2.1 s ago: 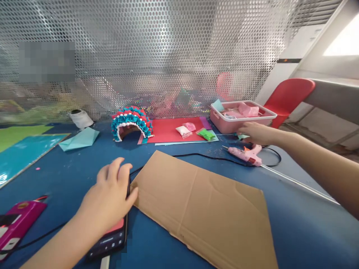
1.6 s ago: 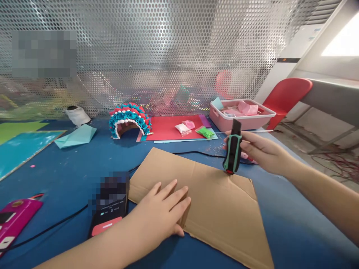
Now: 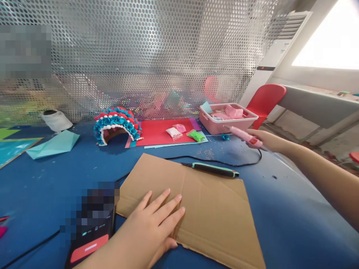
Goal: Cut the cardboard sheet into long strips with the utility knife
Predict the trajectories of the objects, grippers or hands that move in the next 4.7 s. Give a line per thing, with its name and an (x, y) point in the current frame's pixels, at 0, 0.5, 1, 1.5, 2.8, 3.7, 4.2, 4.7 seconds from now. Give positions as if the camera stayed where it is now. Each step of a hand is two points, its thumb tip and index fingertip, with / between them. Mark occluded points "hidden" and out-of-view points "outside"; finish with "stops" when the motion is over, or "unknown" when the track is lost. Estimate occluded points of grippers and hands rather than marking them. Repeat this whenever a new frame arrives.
brown cardboard sheet: (191, 209) (191, 209) (191, 209) (194, 207) (202, 201) (202, 201) (206, 214) (205, 214)
black and green utility knife: (213, 170) (213, 170) (208, 169) (227, 168) (222, 165) (221, 165) (226, 166) (200, 170)
left hand: (171, 239)/(185, 212) (171, 239)/(185, 213) (149, 215)/(145, 181) (131, 229)/(140, 181) (122, 218)/(119, 186) (125, 202)/(121, 176) (135, 225)/(135, 191) (193, 248)/(183, 200)

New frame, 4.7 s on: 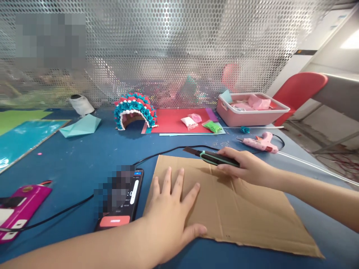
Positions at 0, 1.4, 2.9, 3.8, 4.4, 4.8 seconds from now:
brown cardboard sheet: (220, 200) (228, 215) (240, 217) (236, 210) stops
black and green utility knife: (216, 158) (230, 157) (223, 165) hidden hidden hidden
left hand: (209, 227)/(198, 184) (186, 173)/(174, 162) (197, 189)/(188, 168) (198, 194)/(186, 160) stops
right hand: (218, 164)/(217, 162) (218, 163)/(218, 156) (209, 163)/(199, 154) (200, 160)/(181, 149) stops

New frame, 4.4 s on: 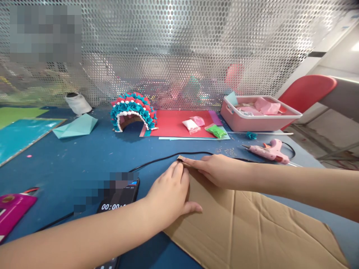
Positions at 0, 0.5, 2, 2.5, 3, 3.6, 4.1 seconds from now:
left hand: (201, 212)/(187, 170) (201, 210)/(187, 169) (199, 206)/(185, 169) (197, 202)/(186, 169) stops
right hand: (203, 172)/(183, 158) (203, 173)/(181, 158) (210, 169)/(182, 162) unknown

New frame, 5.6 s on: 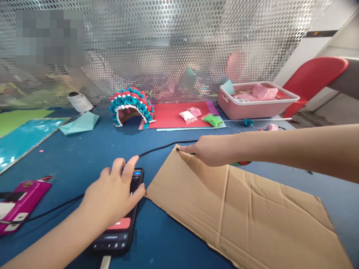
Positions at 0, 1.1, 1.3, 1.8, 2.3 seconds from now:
brown cardboard sheet: (233, 209) (232, 208) (233, 208) (216, 188) (215, 193)
black and green utility knife: (219, 156) (223, 154) (225, 155) (223, 142) (217, 143)
left hand: (137, 181)/(132, 158) (172, 180)/(158, 159) (169, 178)/(160, 164) (155, 135)/(152, 133) (204, 159)/(187, 139)
right hand: (203, 153)/(178, 148) (202, 150)/(189, 135) (203, 152)/(192, 137) (205, 142)/(206, 141) (203, 137)/(196, 129)

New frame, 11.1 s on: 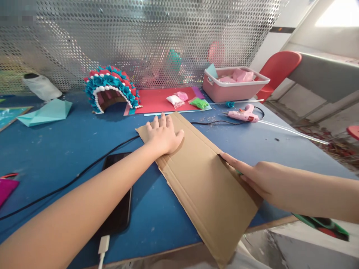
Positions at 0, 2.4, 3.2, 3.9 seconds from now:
brown cardboard sheet: (201, 179) (197, 171) (158, 120) (199, 122)

